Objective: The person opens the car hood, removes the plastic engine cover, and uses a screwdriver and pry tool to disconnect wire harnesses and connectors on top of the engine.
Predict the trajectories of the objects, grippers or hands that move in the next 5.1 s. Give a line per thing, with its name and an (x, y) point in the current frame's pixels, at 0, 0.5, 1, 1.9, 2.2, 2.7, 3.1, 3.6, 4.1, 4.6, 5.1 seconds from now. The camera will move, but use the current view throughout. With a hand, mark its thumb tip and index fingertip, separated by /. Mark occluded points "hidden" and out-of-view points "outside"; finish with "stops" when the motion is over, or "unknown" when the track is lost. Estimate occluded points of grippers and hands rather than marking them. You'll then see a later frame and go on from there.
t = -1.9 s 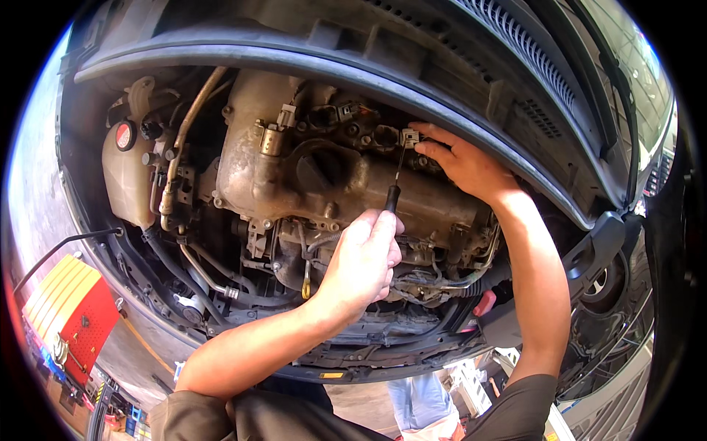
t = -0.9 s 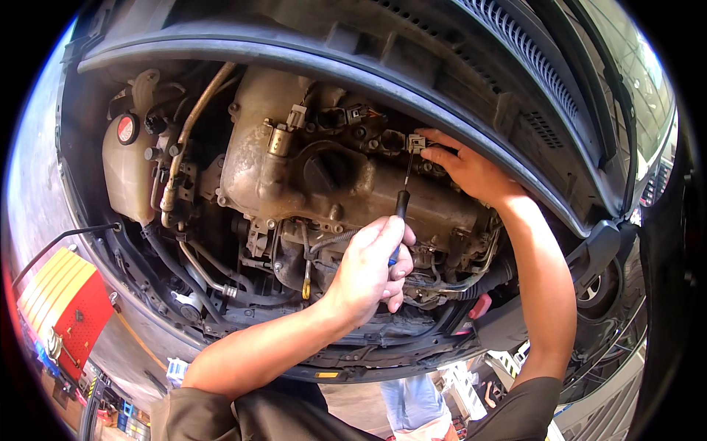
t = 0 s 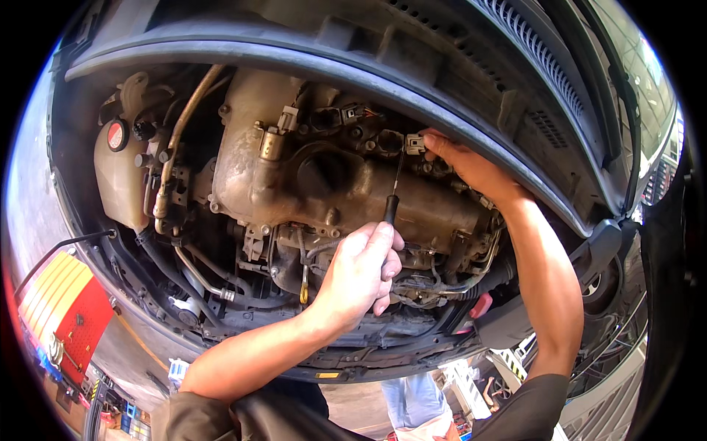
black and blue handled pick tool: (392, 203) (395, 200) (403, 201) (405, 203) (407, 204) (346, 215) hidden hidden hidden hidden (362, 283)
gray ignition coil connector: (415, 144) (415, 143) (417, 144) (417, 143) (418, 143) (435, 144) (428, 143) (427, 143) (422, 144) (407, 140) (419, 144)
left hand: (388, 224)/(399, 247) (392, 219)/(401, 244) (392, 216)/(412, 243) (394, 218)/(407, 242) (396, 221)/(414, 245) (316, 262)/(326, 269) unknown
right hand: (426, 140)/(426, 136) (427, 140)/(426, 130) (428, 138)/(428, 130) (423, 157)/(419, 133) (425, 158)/(423, 135) (436, 163)/(437, 140) (435, 158)/(435, 133) (436, 158)/(438, 133) (429, 156)/(428, 127) (425, 148)/(425, 121) (469, 177)/(472, 150)

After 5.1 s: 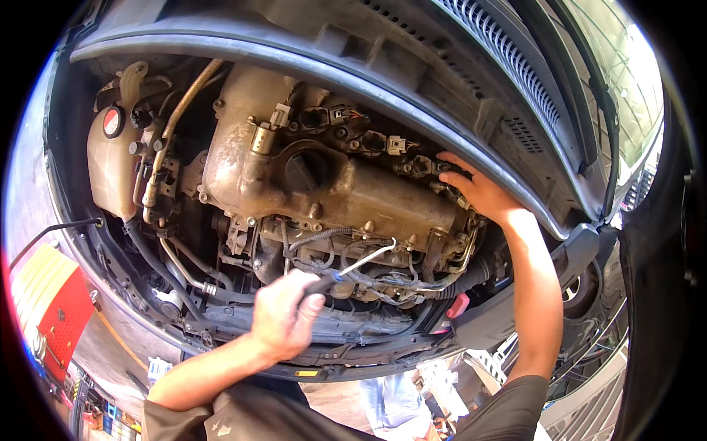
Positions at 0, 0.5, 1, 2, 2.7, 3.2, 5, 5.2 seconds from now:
black and blue handled pick tool: (340, 275) hidden hidden outside (223, 378) (202, 382) (160, 347) (156, 341)
left hand: (308, 285)/(302, 276) outside outside (186, 57)/(189, 60) (216, 388)/(213, 382) (198, 387)/(201, 389) (161, 353)/(174, 354) (159, 348)/(170, 349)
right hand: (444, 178)/(447, 153) (445, 177)/(450, 154) (486, 228)/(489, 217) (284, 410)/(284, 405) (276, 379)/(276, 376) (293, 368)/(291, 366) (317, 353)/(318, 355) (311, 348)/(311, 350)

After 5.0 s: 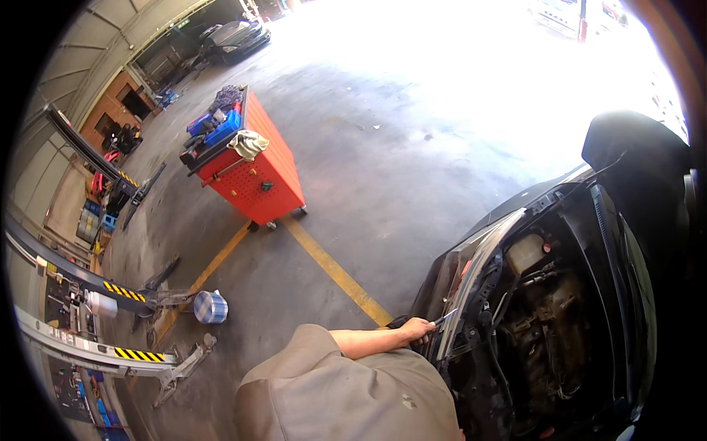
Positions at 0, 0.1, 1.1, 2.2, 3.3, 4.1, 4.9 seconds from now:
black and blue handled pick tool: (440, 320) (433, 316) (449, 324) (441, 318) (456, 314) (590, 248) hidden
left hand: (435, 322)/(434, 332) (426, 320)/(427, 329) (443, 326)/(440, 335) (434, 323)/(432, 327) (451, 318)/(448, 320) (577, 266)/(586, 258) (262, 295)/(261, 299)
right hand: (467, 416)/(462, 419) (473, 408)/(468, 411) (466, 392)/(461, 394) (444, 421)/(439, 421) (420, 438)/(416, 436) (388, 437)/(382, 439) (463, 349)/(463, 355)

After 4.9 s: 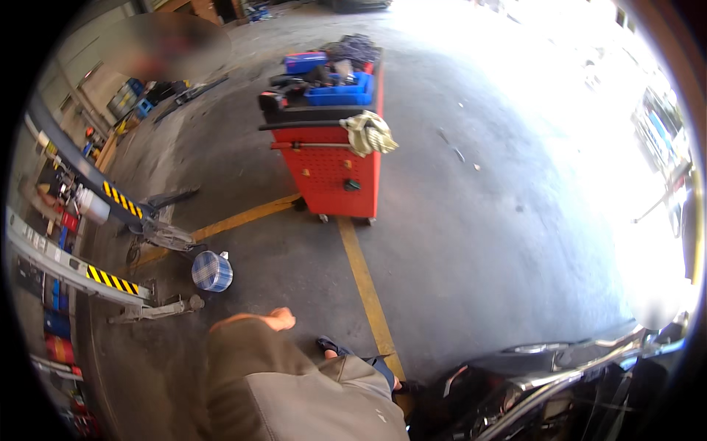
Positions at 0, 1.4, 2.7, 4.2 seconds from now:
tool cart drawer: hidden (310, 144) (299, 148) (276, 116)
red T-handle socket wrench: hidden hidden (297, 144) (248, 142)
left hand: (297, 324)/(293, 327) (293, 167)/(287, 176) (308, 140)/(306, 143) (253, 133)/(255, 142)
right hand: outside (324, 133)/(323, 128) (315, 143)/(319, 149) (329, 148)/(331, 162)

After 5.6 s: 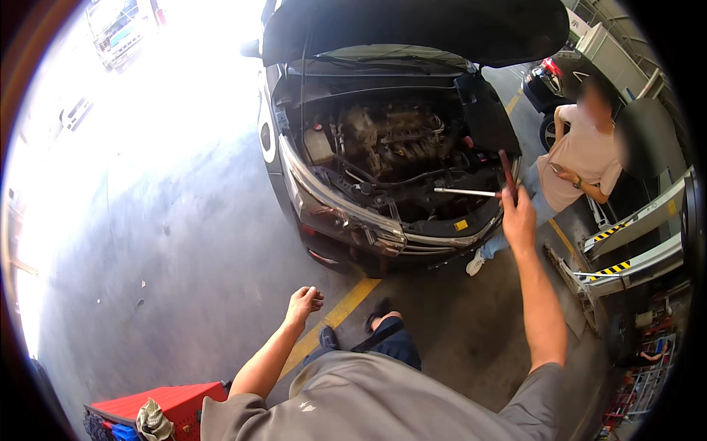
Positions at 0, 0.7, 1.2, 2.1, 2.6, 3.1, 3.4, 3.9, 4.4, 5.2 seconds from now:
red T-handle socket wrench: (486, 194) (411, 79) (398, 77) (400, 74) (400, 77) (400, 77) (400, 77) (400, 75) (401, 75) (401, 66)
left hand: (314, 287)/(318, 294) (310, 318)/(315, 324) (356, 141)/(355, 139) (405, 78)/(401, 76) (399, 88)/(399, 86) (403, 80)/(405, 76) (402, 76)/(404, 71) (401, 79)/(401, 77) (403, 86)/(402, 82) (400, 72)/(398, 69)
right hand: (505, 188)/(507, 196) (412, 68)/(418, 70) (398, 65)/(402, 63) (400, 57)/(392, 60) (403, 64)/(398, 66) (395, 66)/(394, 67) (397, 68)/(397, 69) (397, 71)/(397, 72) (398, 70)/(398, 70) (393, 113)/(395, 111)

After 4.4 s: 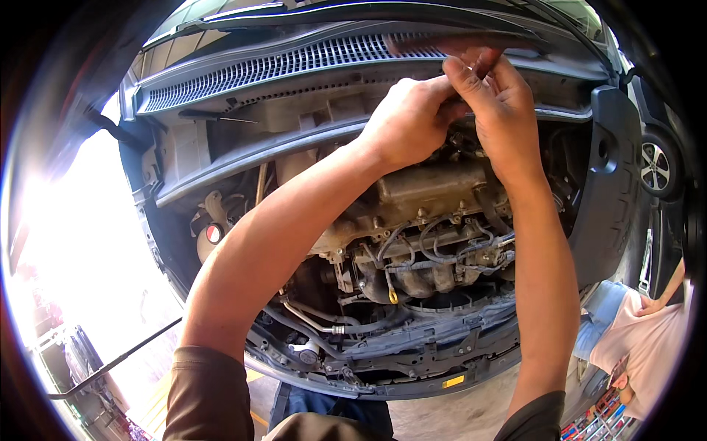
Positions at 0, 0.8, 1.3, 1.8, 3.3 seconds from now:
red T-handle socket wrench: (464, 75) (472, 49) (314, 57) (212, 142) (199, 152)
left hand: (460, 116)/(462, 96) (461, 76)/(453, 62) (293, 74)/(296, 62) (199, 150)/(214, 134) (197, 154)/(194, 136)
right hand: (453, 64)/(450, 52) (417, 154)/(425, 146) (419, 156)/(417, 146) (430, 163)/(416, 149) (435, 155)/(429, 150)

